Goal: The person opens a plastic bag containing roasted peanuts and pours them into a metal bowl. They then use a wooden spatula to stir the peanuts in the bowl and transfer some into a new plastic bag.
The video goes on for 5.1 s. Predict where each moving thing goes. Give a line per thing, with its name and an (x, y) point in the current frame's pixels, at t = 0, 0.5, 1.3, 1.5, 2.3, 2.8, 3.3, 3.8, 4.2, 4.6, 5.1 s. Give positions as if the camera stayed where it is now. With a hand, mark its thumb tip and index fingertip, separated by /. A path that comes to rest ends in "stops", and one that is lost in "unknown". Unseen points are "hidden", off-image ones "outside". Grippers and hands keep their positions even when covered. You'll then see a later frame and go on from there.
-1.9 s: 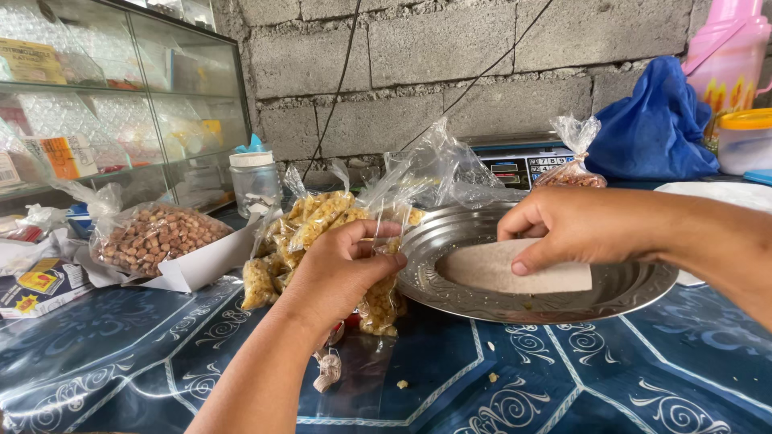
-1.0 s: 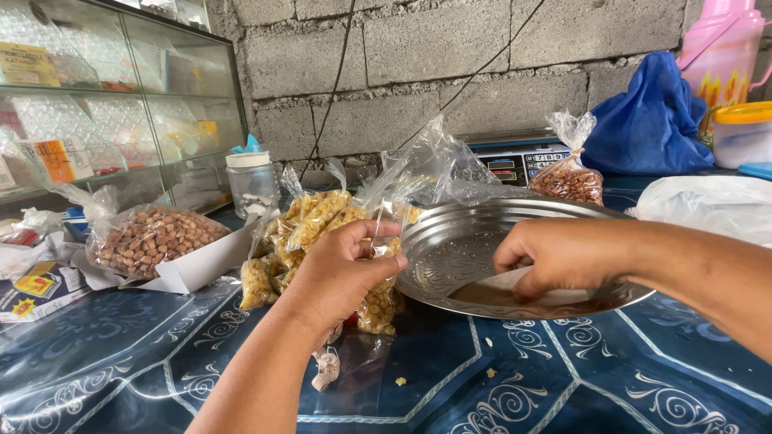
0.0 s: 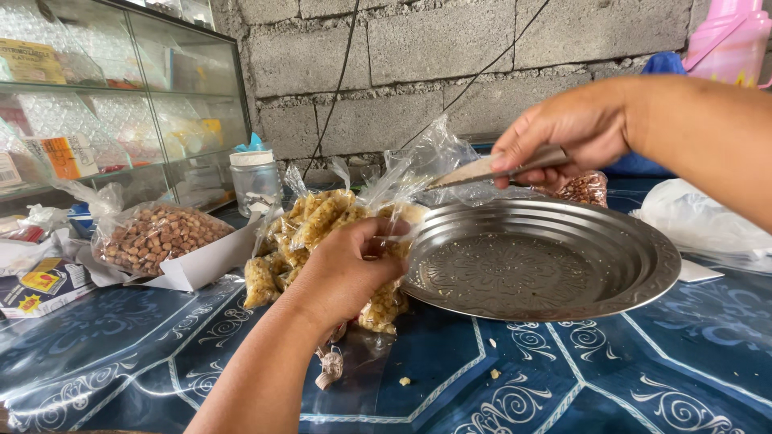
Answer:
folded cardboard scoop: (492, 169) (428, 180) (535, 279) stops
narrow plastic bag of yellow snacks: (382, 301) (380, 295) (449, 267) (489, 284) (514, 275) (509, 258) (537, 216) (535, 210) (567, 205) (515, 225) (296, 244)
left hand: (407, 266)/(404, 234) (405, 264)/(404, 236) (441, 205)/(446, 225) (483, 212)/(499, 232) (543, 217)/(569, 247) (528, 195)/(547, 213) (551, 241)/(545, 241) (550, 263)/(546, 227) (429, 166)/(450, 193) (493, 162)/(467, 171) (300, 201)/(285, 205)
right hand: (494, 164)/(504, 181) (438, 170)/(432, 169) (462, 162)/(458, 177) (482, 175)/(479, 185) (598, 105)/(592, 111) (607, 94)/(579, 135) (552, 140)/(543, 149) (554, 136)/(544, 144) (574, 123)/(564, 131) (527, 130)/(512, 143) (517, 248)/(530, 252)

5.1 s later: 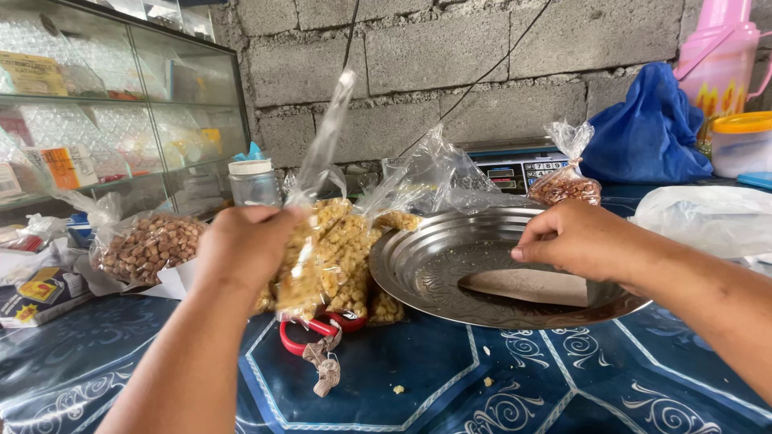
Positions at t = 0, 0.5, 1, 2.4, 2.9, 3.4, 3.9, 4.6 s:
narrow plastic bag of yellow snacks: (296, 253) (239, 296) (216, 319) stops
knotted bag of reddish roasted peanuts: (564, 187) (564, 187) (564, 187) (564, 187) (550, 193) (554, 140) (524, 227) (523, 267)
left hand: (300, 211)/(285, 214) (250, 251)/(216, 251) (387, 201)/(381, 177) (495, 179)/(469, 180) (497, 191)/(493, 191) (469, 177)/(471, 174) (475, 155)/(486, 161) (496, 210)/(487, 211)
right hand: (511, 256)/(525, 260) (510, 259)/(521, 267) (506, 236)/(532, 258) (534, 170)/(528, 175) (557, 167)/(557, 170) (574, 83)/(581, 69) (516, 211)/(501, 187) (521, 191)/(517, 192)

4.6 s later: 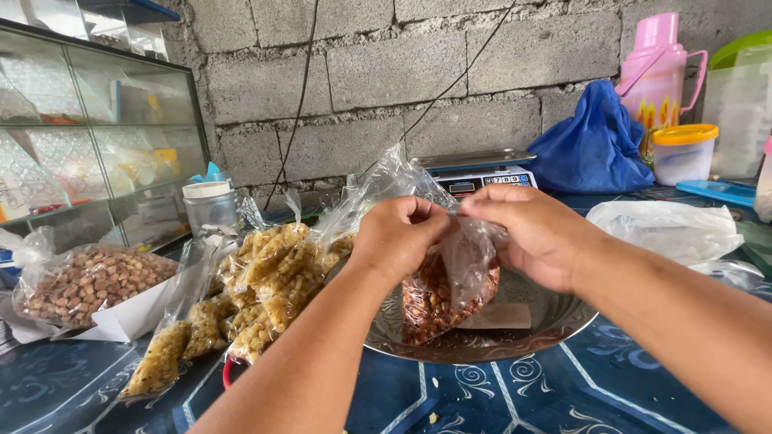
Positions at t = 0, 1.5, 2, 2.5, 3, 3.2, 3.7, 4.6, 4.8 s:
knotted bag of reddish roasted peanuts: (446, 293) (454, 295) (461, 293) (469, 290) (467, 292) (468, 291) (471, 294) (488, 297) (484, 296)
left hand: (447, 226)/(440, 227) (450, 216)/(444, 221) (462, 213)/(459, 227) (461, 224)/(462, 213) (473, 224)/(459, 220) (476, 224)/(466, 223) (473, 226)/(469, 223) (478, 227)/(472, 220) (475, 225)/(459, 224)
right hand: (469, 207)/(466, 208) (467, 231)/(464, 221) (482, 225)/(488, 210) (489, 219)/(489, 214) (484, 219)/(488, 204) (499, 223)/(507, 222) (484, 226)/(491, 222) (483, 212)/(483, 225) (482, 214)/(490, 229)

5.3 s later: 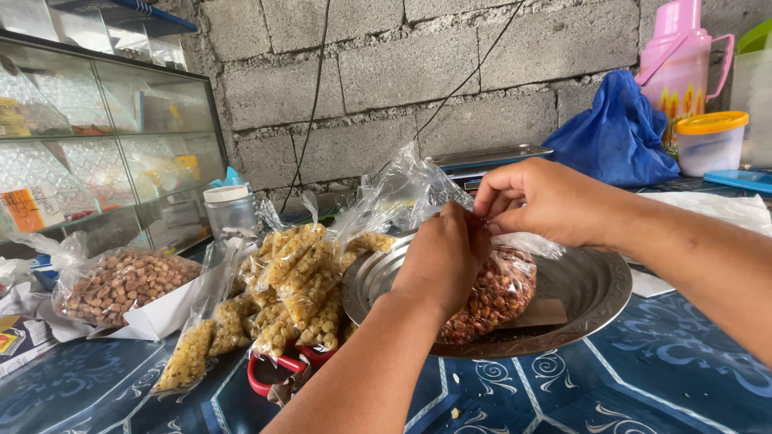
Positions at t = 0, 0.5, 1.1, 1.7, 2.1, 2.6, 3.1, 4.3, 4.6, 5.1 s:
left hand: (482, 229)/(464, 225) (498, 242)/(483, 232) (492, 227)/(480, 232) (470, 220)/(472, 216) (476, 230)/(476, 224) (471, 243)/(479, 226) (475, 247)/(482, 243) (501, 238)/(482, 238) (500, 236)/(487, 228) (503, 238)/(479, 245)
right hand: (486, 230)/(476, 218) (491, 218)/(488, 226) (500, 228)/(495, 229) (485, 210)/(490, 218) (484, 238)/(488, 238) (480, 264)/(478, 261) (451, 257)/(479, 267) (497, 227)/(509, 226) (499, 222)/(508, 223) (494, 220)/(495, 216)

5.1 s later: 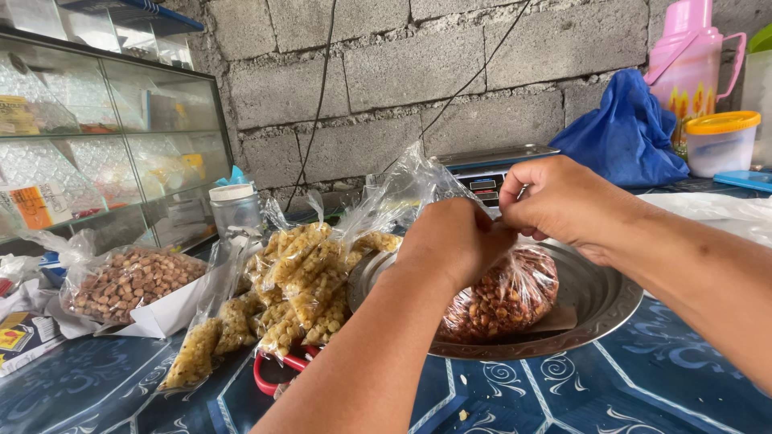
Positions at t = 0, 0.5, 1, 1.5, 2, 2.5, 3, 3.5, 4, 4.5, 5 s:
left hand: (513, 237)/(489, 244) (525, 235)/(508, 236) (516, 234)/(491, 232) (523, 228)/(513, 234) (528, 242)/(486, 253) (531, 197)/(515, 212) (475, 175)/(498, 178) (528, 226)/(507, 216) (528, 221)/(512, 228) (512, 235)/(499, 233) (516, 248)/(492, 202)
right hand: (503, 219)/(505, 214) (513, 220)/(518, 214) (511, 222)/(514, 216) (513, 225)/(515, 216) (512, 223)/(512, 210) (536, 227)/(541, 221) (516, 218)/(496, 212) (512, 194)/(526, 199) (510, 151)/(504, 173) (531, 244)/(540, 249) (488, 179)/(483, 196)

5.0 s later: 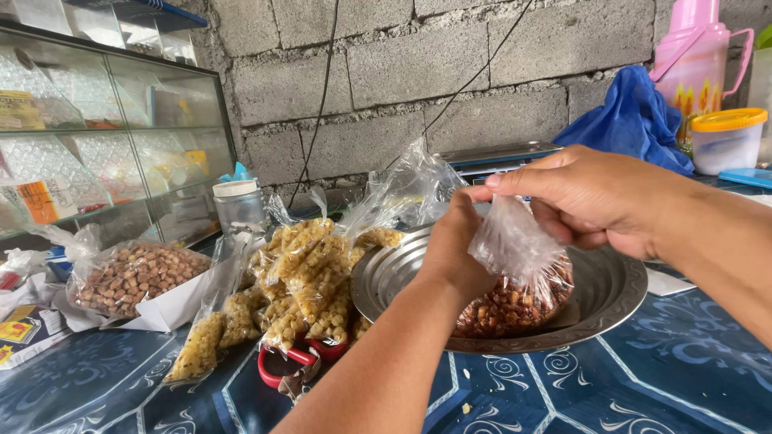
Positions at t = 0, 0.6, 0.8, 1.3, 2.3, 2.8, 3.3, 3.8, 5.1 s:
knotted bag of reddish roasted peanuts: (516, 298) (504, 307) (530, 298) (526, 291) (522, 292) (493, 264) (518, 234) (589, 215) (561, 246)
left hand: (519, 246)/(496, 200) (525, 240)/(515, 228) (544, 246)/(529, 249) (532, 232)/(511, 227) (527, 218)/(515, 241) (445, 173)/(470, 183) (409, 168)/(438, 159) (375, 206)/(385, 191) (441, 214)/(448, 218)
right hand: (492, 176)/(487, 193) (529, 178)/(521, 218) (530, 193)/(541, 205) (523, 160)/(503, 205) (536, 105)/(497, 120) (508, 222)/(520, 215) (528, 176)/(500, 181) (596, 141)/(582, 153) (559, 182)/(552, 190)

